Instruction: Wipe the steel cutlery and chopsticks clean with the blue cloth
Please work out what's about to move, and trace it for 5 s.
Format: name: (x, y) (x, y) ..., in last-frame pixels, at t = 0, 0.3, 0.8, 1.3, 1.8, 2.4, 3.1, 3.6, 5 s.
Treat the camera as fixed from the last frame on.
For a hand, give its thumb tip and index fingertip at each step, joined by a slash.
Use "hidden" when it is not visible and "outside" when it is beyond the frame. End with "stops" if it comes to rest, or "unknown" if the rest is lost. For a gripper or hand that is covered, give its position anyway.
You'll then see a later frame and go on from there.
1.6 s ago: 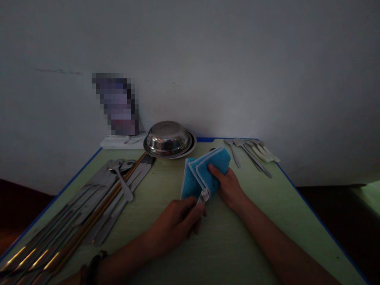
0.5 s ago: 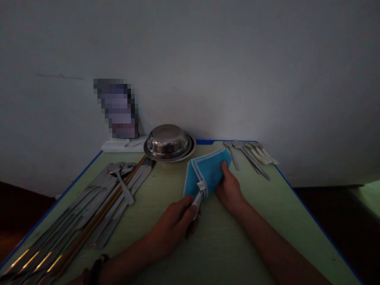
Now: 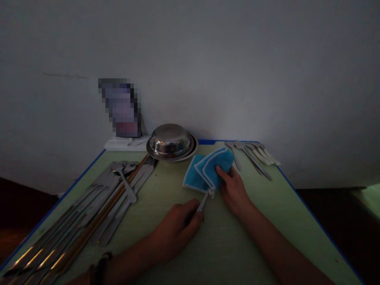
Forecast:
blue cloth with white trim: (209, 170) (208, 170) (209, 169) (217, 166) (223, 165) (218, 169) (211, 173) (217, 168) (224, 165)
steel cutlery piece with slim handle: (206, 196) (205, 195) (203, 190) (207, 192) (211, 191) (208, 195) (203, 192) (207, 184) (211, 192)
left hand: (204, 213)/(201, 225) (204, 211)/(199, 224) (201, 201)/(197, 217) (203, 207)/(201, 218) (204, 211)/(202, 220) (204, 210)/(201, 221) (203, 204)/(198, 217) (199, 199)/(196, 215) (202, 211)/(199, 221)
right hand: (218, 167)/(219, 159) (219, 168)/(215, 164) (220, 165)/(213, 163) (223, 163)/(221, 162) (227, 163)/(225, 160) (224, 163)/(222, 162) (223, 164)/(217, 165) (227, 161)/(224, 160) (229, 159)/(228, 158)

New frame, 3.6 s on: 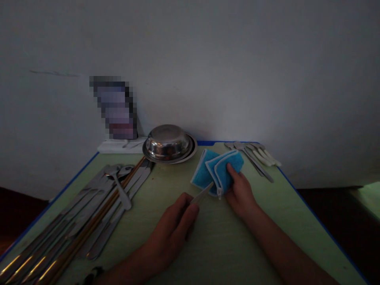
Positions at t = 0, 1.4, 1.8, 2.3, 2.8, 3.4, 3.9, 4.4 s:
blue cloth with white trim: (217, 170) (224, 167) (213, 176) (215, 174) (209, 179) (215, 172) (227, 163) (222, 162)
steel cutlery piece with slim handle: (207, 188) (211, 197) (207, 201) (207, 202) (203, 204) (198, 189) (208, 190) (194, 163)
left hand: (198, 205)/(195, 222) (202, 217)/(199, 229) (203, 222)/(199, 231) (202, 222)/(198, 233) (202, 221)/(200, 231) (182, 199)/(184, 217) (191, 203)/(199, 213) (177, 169)/(174, 181)
right hand: (228, 163)/(225, 162) (230, 161)/(228, 159) (224, 167)/(218, 168) (224, 166)/(220, 166) (219, 169)/(214, 170) (223, 166)/(221, 163) (233, 158)/(231, 153) (220, 155)/(219, 155)

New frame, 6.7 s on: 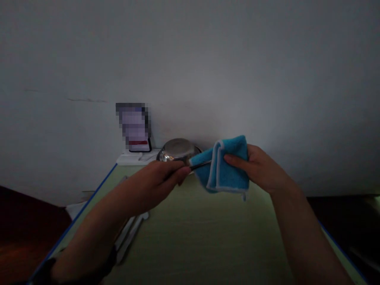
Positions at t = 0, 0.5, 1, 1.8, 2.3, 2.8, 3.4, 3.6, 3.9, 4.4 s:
blue cloth with white trim: (223, 165) (223, 179) (220, 175) (225, 186) (224, 179) (225, 183) (219, 172) (220, 154) (232, 138) (225, 145)
steel cutlery piece with slim handle: (203, 164) (200, 171) (196, 171) (200, 175) (199, 172) (199, 174) (189, 169) (188, 166) (211, 163) (209, 170)
left hand: (191, 172)/(180, 185) (185, 175)/(177, 187) (184, 175)/(177, 186) (186, 176)/(180, 186) (186, 174)/(181, 185) (185, 175)/(179, 186) (182, 170)/(177, 184) (187, 165)/(180, 181) (206, 168)/(200, 185) (211, 175)/(203, 193)
right hand: (225, 158)/(220, 157) (217, 174)/(219, 172) (221, 166)/(218, 168) (223, 181)/(216, 172) (220, 179)/(216, 169) (225, 180)/(217, 174) (221, 160)/(225, 169) (227, 144)/(232, 158) (242, 135)/(235, 144) (231, 138)/(228, 135)

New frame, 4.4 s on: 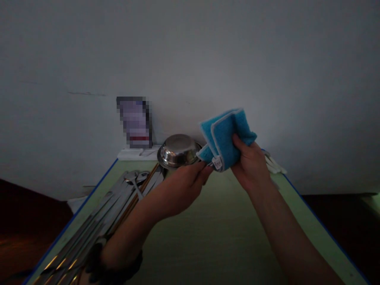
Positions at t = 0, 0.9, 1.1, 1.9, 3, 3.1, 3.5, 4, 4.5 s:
blue cloth with white trim: (226, 140) (229, 194) (228, 173) (225, 149) (244, 132) (242, 132) (266, 140) (235, 188) (223, 204)
steel cutlery piece with slim handle: (210, 165) (200, 173) (190, 164) (198, 159) (222, 164) (225, 168) (211, 177) (200, 172) (198, 188)
left hand: (212, 169)/(204, 187) (187, 173)/(175, 189) (186, 164)/(174, 183) (204, 166)/(194, 182) (219, 169)/(213, 192) (226, 173)/(222, 193) (209, 189)/(201, 206) (173, 182)/(176, 183) (183, 191)/(175, 199)
right hand: (233, 133)/(230, 130) (226, 176)/(225, 182) (226, 157)/(229, 167) (237, 142)/(228, 145) (257, 123)/(245, 127) (256, 123)/(245, 123) (256, 122)/(246, 120) (233, 184)/(214, 170) (220, 194)/(212, 195)

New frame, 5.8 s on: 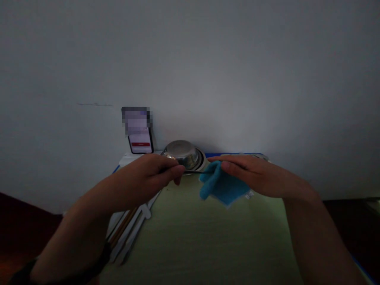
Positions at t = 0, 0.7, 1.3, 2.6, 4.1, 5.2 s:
blue cloth with white trim: (223, 184) (231, 189) (249, 132) (234, 159) (235, 160) (229, 180)
steel cutlery piece with slim handle: (198, 172) (199, 171) (227, 163) (204, 153) (205, 162) (202, 168)
left hand: (185, 170)/(181, 183) (184, 170)/(179, 182) (223, 169)/(221, 189) (185, 138)/(185, 130) (211, 168)/(208, 163) (199, 170)/(193, 179)
right hand: (222, 168)/(207, 162) (219, 178)/(214, 178) (260, 120)/(253, 119) (233, 142)/(228, 144) (236, 145)/(229, 146) (222, 172)/(217, 169)

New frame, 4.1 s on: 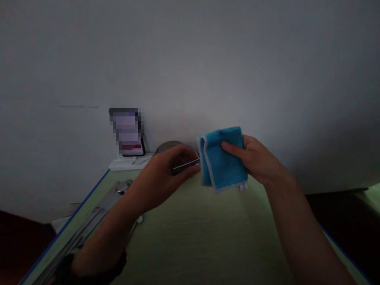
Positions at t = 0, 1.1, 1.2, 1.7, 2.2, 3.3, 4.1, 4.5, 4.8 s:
blue cloth with white trim: (223, 158) (218, 179) (220, 185) (218, 170) (217, 180) (217, 177) (210, 146) (225, 179) (225, 184)
steel cutlery piece with slim handle: (194, 162) (191, 168) (193, 172) (190, 164) (191, 169) (192, 169) (191, 164) (195, 162) (195, 169)
left hand: (199, 168)/(196, 163) (187, 171)/(182, 180) (187, 173)/(180, 183) (183, 167)/(175, 182) (186, 169)/(172, 184) (187, 165)/(172, 183) (197, 170)/(190, 187) (177, 163)/(173, 171) (180, 166)/(173, 176)
right hand: (222, 144)/(217, 145) (211, 171)/(207, 169) (211, 180)/(206, 176) (211, 165)/(209, 163) (206, 173)/(206, 166) (209, 174)/(206, 168) (215, 136)/(209, 133) (221, 170)/(213, 166) (216, 178)/(213, 176)

